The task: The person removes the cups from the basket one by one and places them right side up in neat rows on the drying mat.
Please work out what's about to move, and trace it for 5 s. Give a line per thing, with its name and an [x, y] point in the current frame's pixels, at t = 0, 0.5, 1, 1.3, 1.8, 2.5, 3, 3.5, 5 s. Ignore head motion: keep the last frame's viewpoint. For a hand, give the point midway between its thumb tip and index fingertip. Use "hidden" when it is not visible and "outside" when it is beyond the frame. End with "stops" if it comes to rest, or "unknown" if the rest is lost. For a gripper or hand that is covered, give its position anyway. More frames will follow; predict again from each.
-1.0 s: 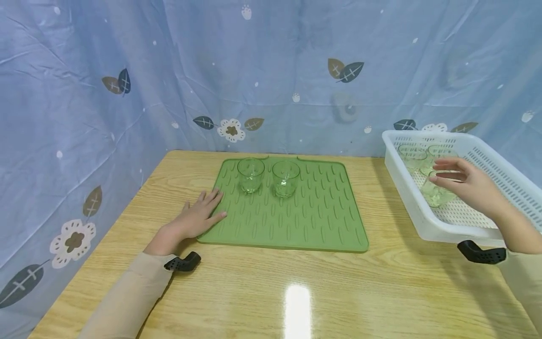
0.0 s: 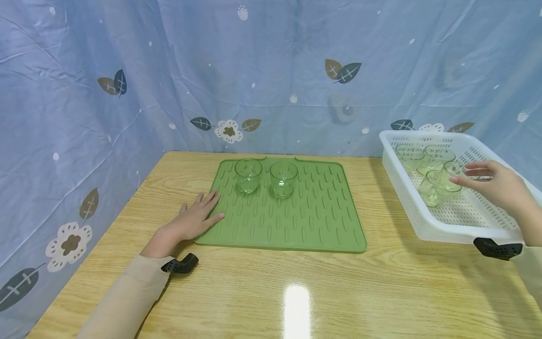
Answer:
clear green glass cup: [437, 187] [437, 187] [437, 187] [433, 187] [433, 187] [438, 182] [442, 179] [444, 177] [413, 170]
right hand: [466, 172] [458, 181] [446, 183] [444, 185] [442, 183] [449, 175] [447, 170] [447, 167] [414, 163]

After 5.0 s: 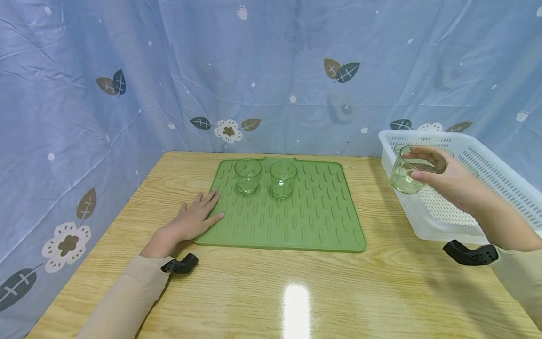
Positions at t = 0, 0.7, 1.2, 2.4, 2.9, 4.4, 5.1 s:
clear green glass cup: [412, 169] [381, 172] [359, 174] [322, 181] stops
right hand: [413, 162] [378, 166] [354, 167] [320, 171] [319, 172] [319, 177] [321, 176]

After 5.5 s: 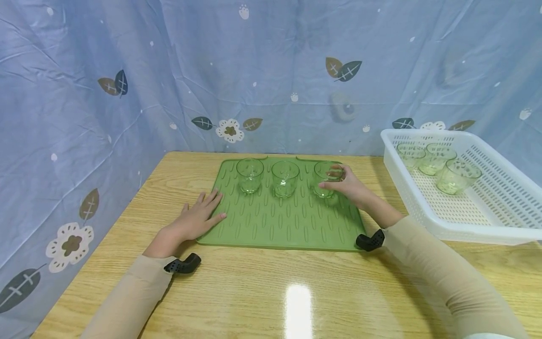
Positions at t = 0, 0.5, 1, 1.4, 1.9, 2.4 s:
right hand: [328, 174] [329, 174] [338, 173] [348, 163] [369, 149] [416, 118]

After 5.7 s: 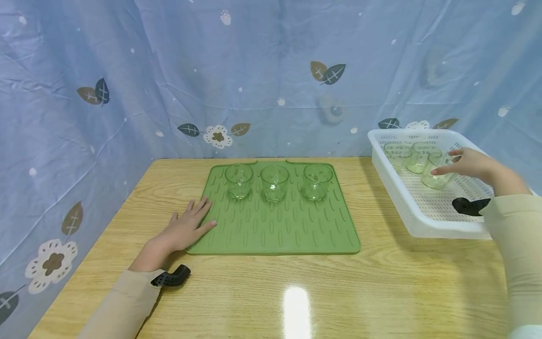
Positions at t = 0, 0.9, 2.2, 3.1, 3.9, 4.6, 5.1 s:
clear green glass cup: [439, 170] [433, 153] [407, 151] [371, 160] [335, 166] [301, 179] [276, 194]
right hand: [445, 161] [441, 142] [403, 138] [365, 149] [330, 157] [295, 173] [268, 190]

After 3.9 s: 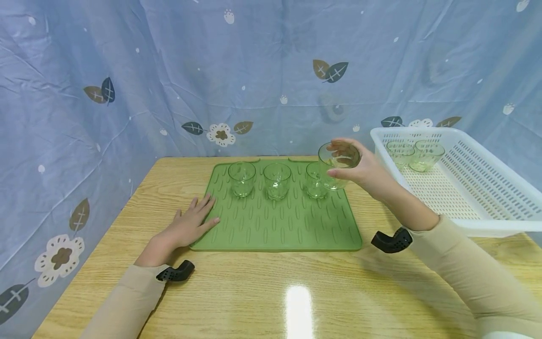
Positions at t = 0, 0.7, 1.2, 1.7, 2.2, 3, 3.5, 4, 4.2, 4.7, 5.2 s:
clear green glass cup: [337, 165] [303, 178] [278, 192] [253, 207] [241, 215] [233, 218] stops
right hand: [332, 156] [297, 172] [271, 188] [246, 204] [233, 210] [226, 213] [226, 212] [237, 209] [246, 206] [273, 188] [305, 165]

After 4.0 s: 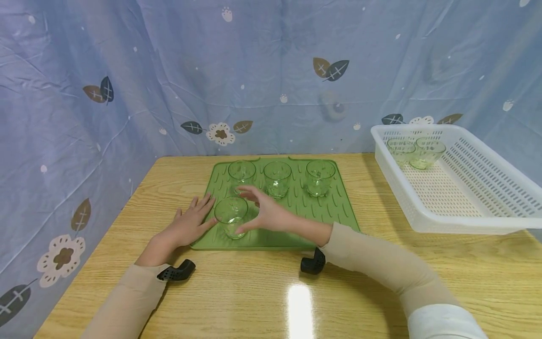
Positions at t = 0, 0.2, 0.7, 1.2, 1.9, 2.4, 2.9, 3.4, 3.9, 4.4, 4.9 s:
right hand: [237, 209] [247, 205] [273, 187] [305, 164] [373, 130] [400, 115] [410, 117] [413, 131] [410, 138] [407, 142] [406, 147]

